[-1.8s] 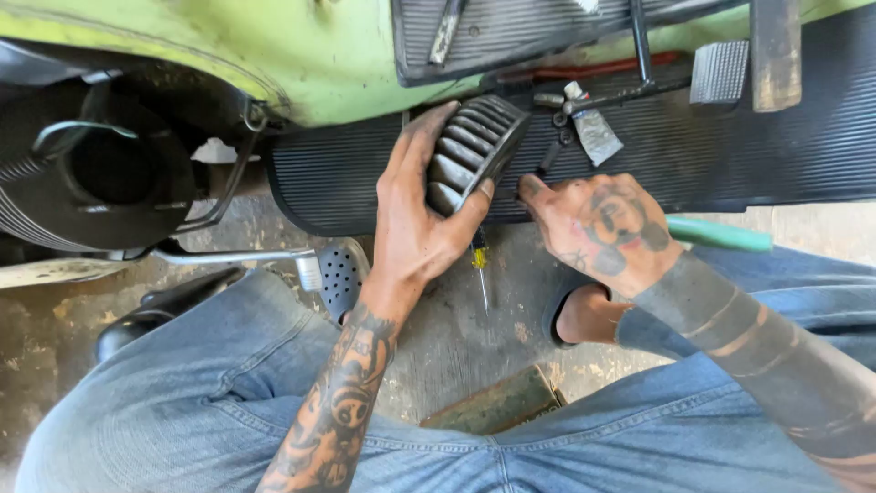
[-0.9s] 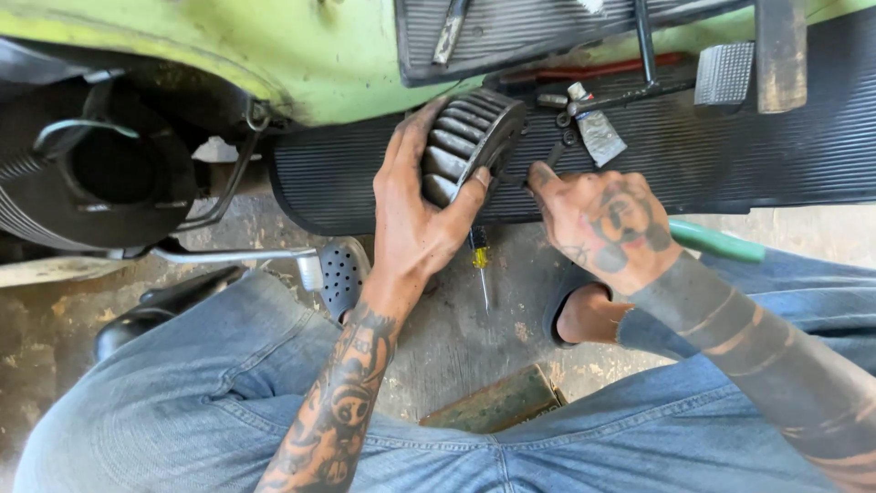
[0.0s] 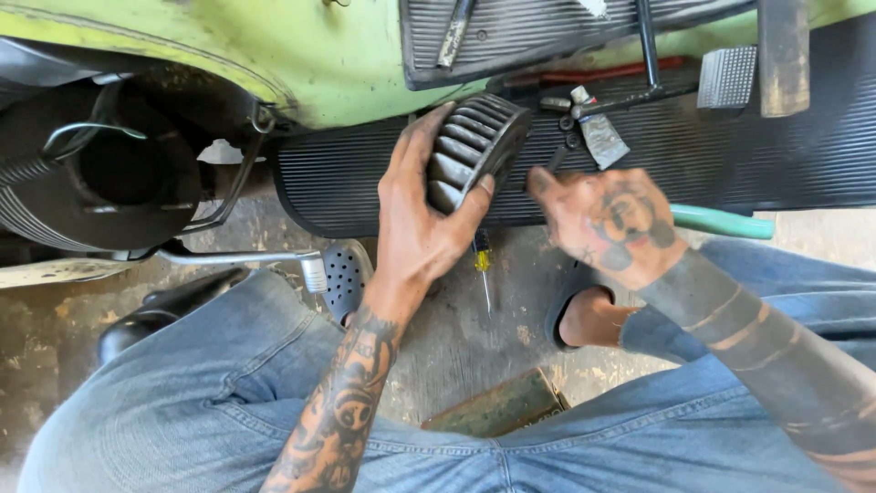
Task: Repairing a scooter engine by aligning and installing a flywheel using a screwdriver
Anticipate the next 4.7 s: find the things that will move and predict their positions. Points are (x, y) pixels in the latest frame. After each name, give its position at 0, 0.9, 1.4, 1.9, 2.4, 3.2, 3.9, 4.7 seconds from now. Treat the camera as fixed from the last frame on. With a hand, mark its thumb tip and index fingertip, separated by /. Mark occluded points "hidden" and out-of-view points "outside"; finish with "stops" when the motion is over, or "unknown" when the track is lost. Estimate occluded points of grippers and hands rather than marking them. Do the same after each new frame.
round finned metal cylinder head: (478, 149) (483, 155) (490, 158) (472, 159) (466, 167) (393, 267) outside (531, 313)
knife with teal handle: (677, 215) (660, 209) (643, 230) (607, 244) (585, 282) (656, 167) (645, 167) (633, 167)
left hand: (482, 187)/(448, 107) (491, 201)/(472, 118) (490, 199)/(476, 115) (456, 167)/(435, 95) (434, 174)/(421, 109) (210, 294)/(290, 211) outside/(197, 404) (475, 306)/(463, 275)
right hand: (561, 205)/(553, 181) (535, 233)/(522, 199) (526, 273)/(502, 207) (504, 292)/(470, 230) (497, 346)/(455, 289) (578, 216)/(578, 177) (588, 183)/(599, 166) (572, 275)/(539, 269)

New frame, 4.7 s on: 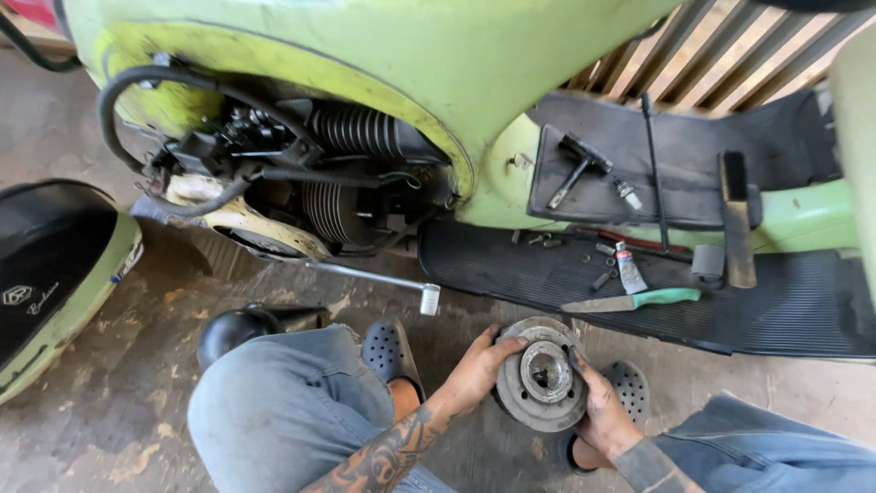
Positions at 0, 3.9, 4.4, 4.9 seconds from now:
left hand: (515, 338)/(501, 331) (355, 254)/(376, 215) (366, 257)/(372, 216) (370, 264)/(373, 215)

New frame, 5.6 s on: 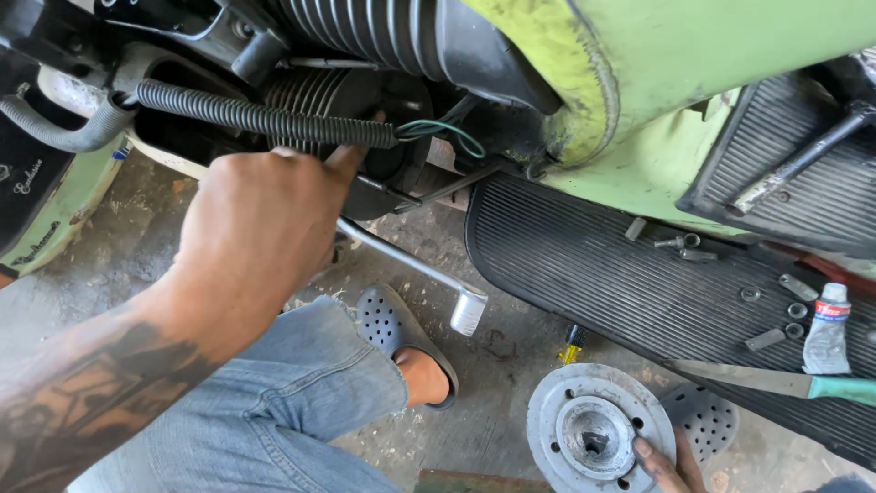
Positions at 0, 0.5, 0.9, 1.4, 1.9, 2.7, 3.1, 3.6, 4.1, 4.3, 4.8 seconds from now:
round finned metal cylinder head: (598, 433) (598, 430) (588, 428) (579, 431) (569, 416) (562, 430) (620, 427) outside (757, 483) (636, 399) (585, 352)
knife with teal handle: (808, 386) (808, 386) (808, 386) (808, 386) (808, 386) (808, 386) (808, 386) (808, 386) (808, 386) (808, 386) (783, 377)
left hand: (303, 185)/(328, 122) (335, 224)/(338, 124) (326, 191)/(342, 132) (326, 178)/(324, 157) (335, 143)/(337, 140) (246, 242)/(233, 214) (497, 419)/(505, 356) outside/(672, 418) outside/(692, 379) (562, 388)/(609, 338) (556, 346)/(543, 275)
right hand: (648, 452)/(644, 422) (645, 446)/(645, 417) (633, 440)/(636, 416) (624, 441)/(618, 408) (610, 453)/(610, 418) (607, 448)/(612, 411) (696, 457)/(682, 406) outside/(837, 425) outside/(865, 449) outside/(811, 413) (800, 383)/(827, 356)

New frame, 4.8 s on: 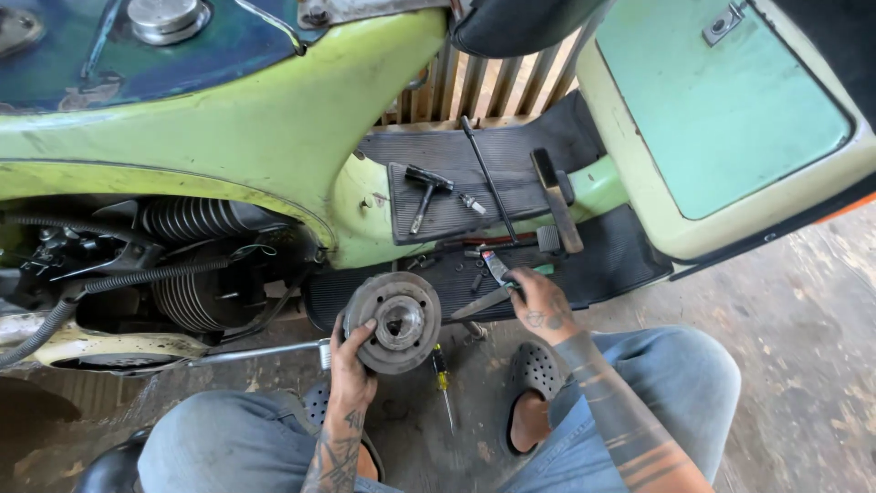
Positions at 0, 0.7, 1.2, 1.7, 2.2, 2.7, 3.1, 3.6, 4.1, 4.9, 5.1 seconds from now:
round finned metal cylinder head: (393, 323) (388, 343) (392, 343) (403, 318) (404, 311) (401, 304) (400, 305) (402, 305) (410, 315) stops
knife with teal handle: (502, 293) (515, 302) (499, 327) (488, 366) (485, 363) (470, 372) (475, 369) (482, 366) (491, 362) (485, 353) (482, 350)
left hand: (369, 321)/(356, 303) (361, 337)/(342, 333) (367, 330)/(352, 334) (383, 313)/(359, 307) (383, 305)/(363, 308) (381, 300)/(360, 316) (380, 307)/(351, 305) (416, 336)/(380, 290) (429, 346)/(393, 282) (423, 337)/(387, 279) (423, 341)/(386, 279)
right hand: (511, 292)/(507, 273) (501, 309)/(492, 305) (495, 325)/(494, 294) (478, 344)/(470, 327) (462, 328)/(455, 327) (455, 338)/(456, 333) (447, 337)/(452, 320) (442, 353)/(441, 332) (446, 353)/(440, 338) (443, 347)/(435, 335) (445, 345)/(436, 331)

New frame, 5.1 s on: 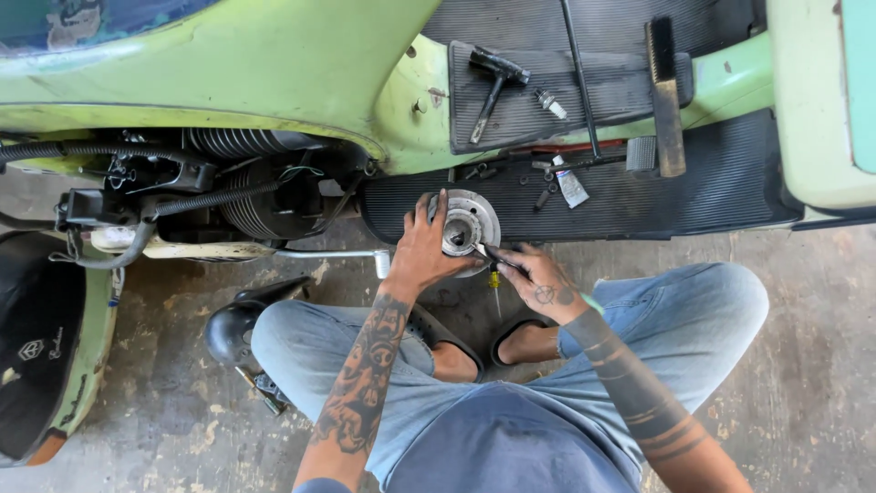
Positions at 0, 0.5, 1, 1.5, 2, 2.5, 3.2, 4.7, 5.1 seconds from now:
knife with teal handle: (541, 277) (550, 281) (540, 282) (537, 293) (525, 282) (522, 287) (523, 274) (523, 268) (527, 263)
left hand: (478, 263)/(444, 192) (483, 255)/(442, 194) (475, 256)/(439, 197) (478, 260)/(437, 193) (476, 253)/(439, 198) (476, 265)/(445, 196) (470, 267)/(458, 199) (473, 252)/(463, 194) (469, 248)/(458, 192)
right hand: (502, 270)/(494, 253) (500, 276)/(489, 260) (503, 277)/(486, 258) (515, 288)/(506, 260) (511, 282)/(496, 260) (512, 287)/(499, 264) (511, 276)/(499, 261) (503, 268)/(495, 255) (504, 262)/(497, 250)

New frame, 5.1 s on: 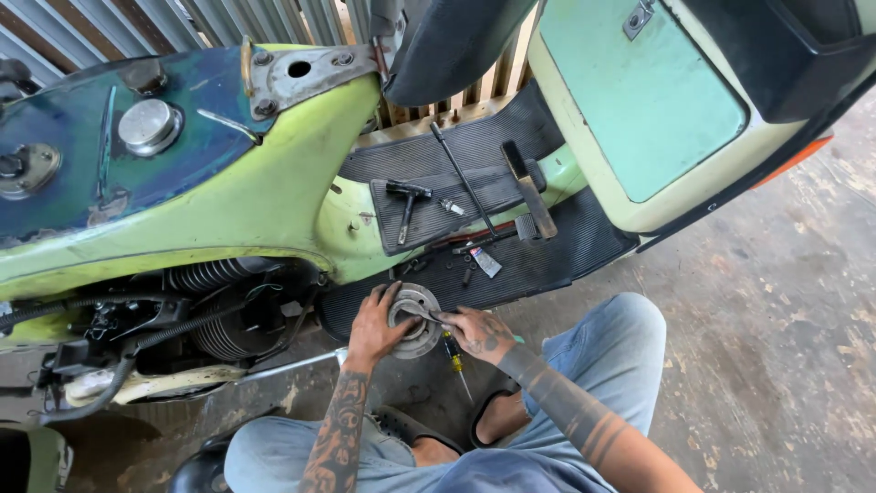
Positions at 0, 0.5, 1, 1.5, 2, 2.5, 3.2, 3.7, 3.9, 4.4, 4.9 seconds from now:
round finned metal cylinder head: (407, 319) (405, 317) (405, 323) (407, 329) (408, 332) (408, 330) (408, 342) (411, 336) (408, 340) (405, 329) (402, 319)
knife with teal handle: (468, 326) (458, 327) (462, 327) (465, 330) (464, 324) (469, 329) (472, 341) (476, 331) (480, 332) (485, 351) (471, 346)
left hand: (416, 323)/(399, 279) (418, 322)/(395, 277) (418, 331)/(398, 285) (418, 337)/(406, 288) (420, 335)/(410, 290) (419, 332)/(408, 289) (422, 353)/(426, 312) (416, 327)/(418, 299) (406, 322)/(403, 299) (394, 311)/(382, 313) (390, 314)/(373, 308)
right hand: (449, 329)/(442, 321) (450, 330)/(443, 321) (452, 335)/(445, 327) (454, 337)/(441, 326) (456, 333)/(444, 325) (457, 336)/(444, 326) (464, 348)/(447, 338) (460, 340)/(450, 326) (466, 337)/(458, 325) (474, 356)/(478, 338) (462, 346)/(461, 334)

